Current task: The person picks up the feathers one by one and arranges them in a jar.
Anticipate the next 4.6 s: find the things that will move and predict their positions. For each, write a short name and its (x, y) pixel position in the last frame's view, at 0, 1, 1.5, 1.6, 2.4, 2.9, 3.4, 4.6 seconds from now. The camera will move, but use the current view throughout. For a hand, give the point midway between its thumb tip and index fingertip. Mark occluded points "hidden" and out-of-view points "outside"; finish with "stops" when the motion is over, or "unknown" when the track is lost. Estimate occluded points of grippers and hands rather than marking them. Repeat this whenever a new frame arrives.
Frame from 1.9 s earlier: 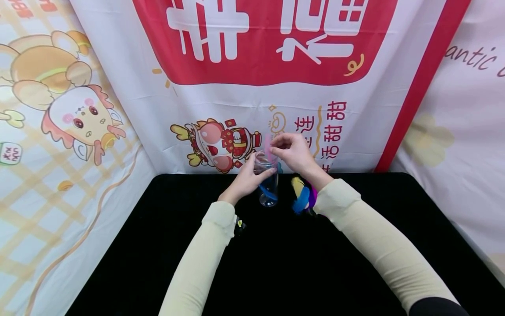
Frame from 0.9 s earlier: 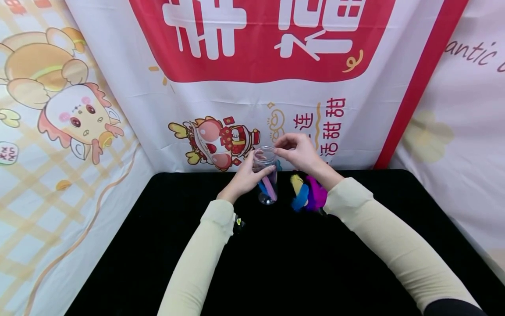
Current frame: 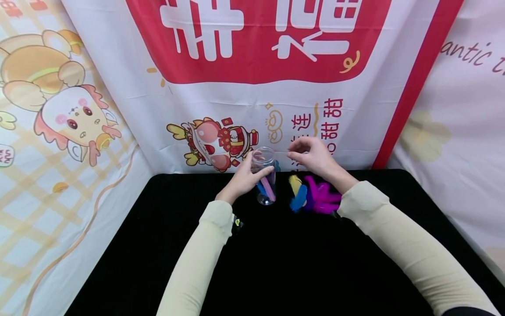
right hand: (283, 153) (296, 160) (300, 162) (302, 162) (307, 168) (309, 172) (308, 176) (307, 183)

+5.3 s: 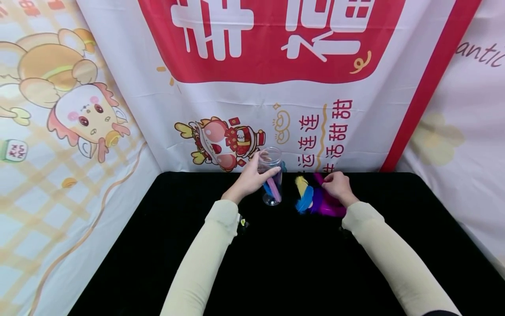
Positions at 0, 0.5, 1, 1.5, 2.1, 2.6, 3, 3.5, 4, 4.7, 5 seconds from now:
magenta feather: (324, 185) (323, 184) (321, 184) (319, 183) (317, 180) (316, 177) (316, 174) (314, 171) (313, 168) (312, 165) (311, 164)
right hand: (320, 183) (319, 183) (316, 183) (316, 182) (314, 179) (313, 177) (313, 174) (312, 170) (311, 168) (310, 165) (309, 164)

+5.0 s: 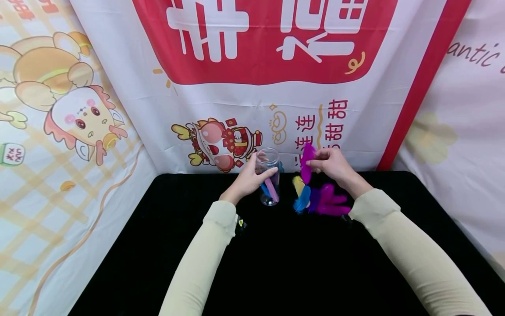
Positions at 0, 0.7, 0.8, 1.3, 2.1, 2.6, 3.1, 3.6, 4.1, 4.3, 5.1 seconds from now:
magenta feather: (307, 163) (304, 160) (304, 159) (303, 157) (297, 149) (291, 144) (289, 141) (286, 139) (282, 138) (280, 138) (275, 143)
right hand: (305, 163) (302, 161) (302, 160) (298, 156) (292, 148) (287, 142) (285, 139) (282, 138) (279, 136) (277, 136) (270, 142)

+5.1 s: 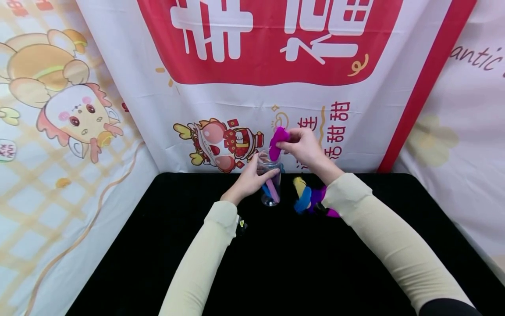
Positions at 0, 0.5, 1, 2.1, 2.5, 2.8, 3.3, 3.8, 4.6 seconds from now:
magenta feather: (277, 144) (275, 148) (271, 164) (270, 189) stops
right hand: (273, 142) (270, 146) (270, 149) (275, 152) (281, 154) (285, 156) (293, 159) (298, 163) (308, 172)

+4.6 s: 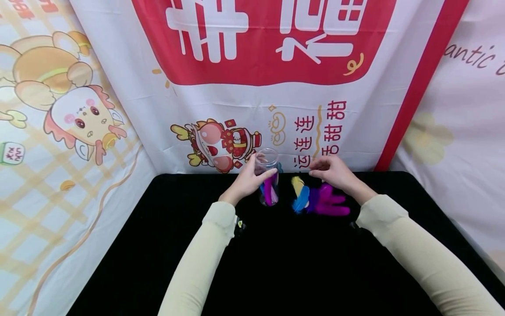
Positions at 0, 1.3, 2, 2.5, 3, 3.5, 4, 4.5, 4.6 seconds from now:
right hand: (305, 171) (317, 189) (319, 198) (318, 203) (319, 208) (321, 211) (322, 211) (320, 205) (320, 203)

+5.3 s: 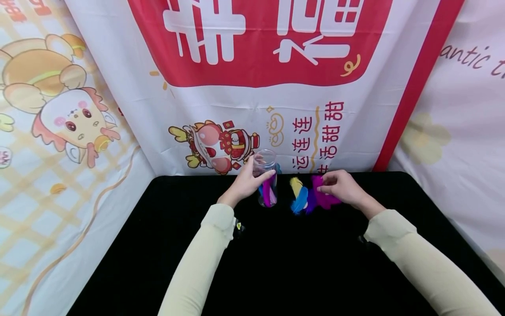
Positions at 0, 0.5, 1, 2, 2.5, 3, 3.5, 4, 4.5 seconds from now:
magenta feather: (320, 193) (320, 190) (319, 184) (312, 177) (308, 173) (304, 167) (300, 163) (296, 158) (289, 151)
right hand: (314, 189) (315, 185) (313, 179) (308, 172) (304, 169) (300, 164) (294, 158) (291, 153) (287, 147)

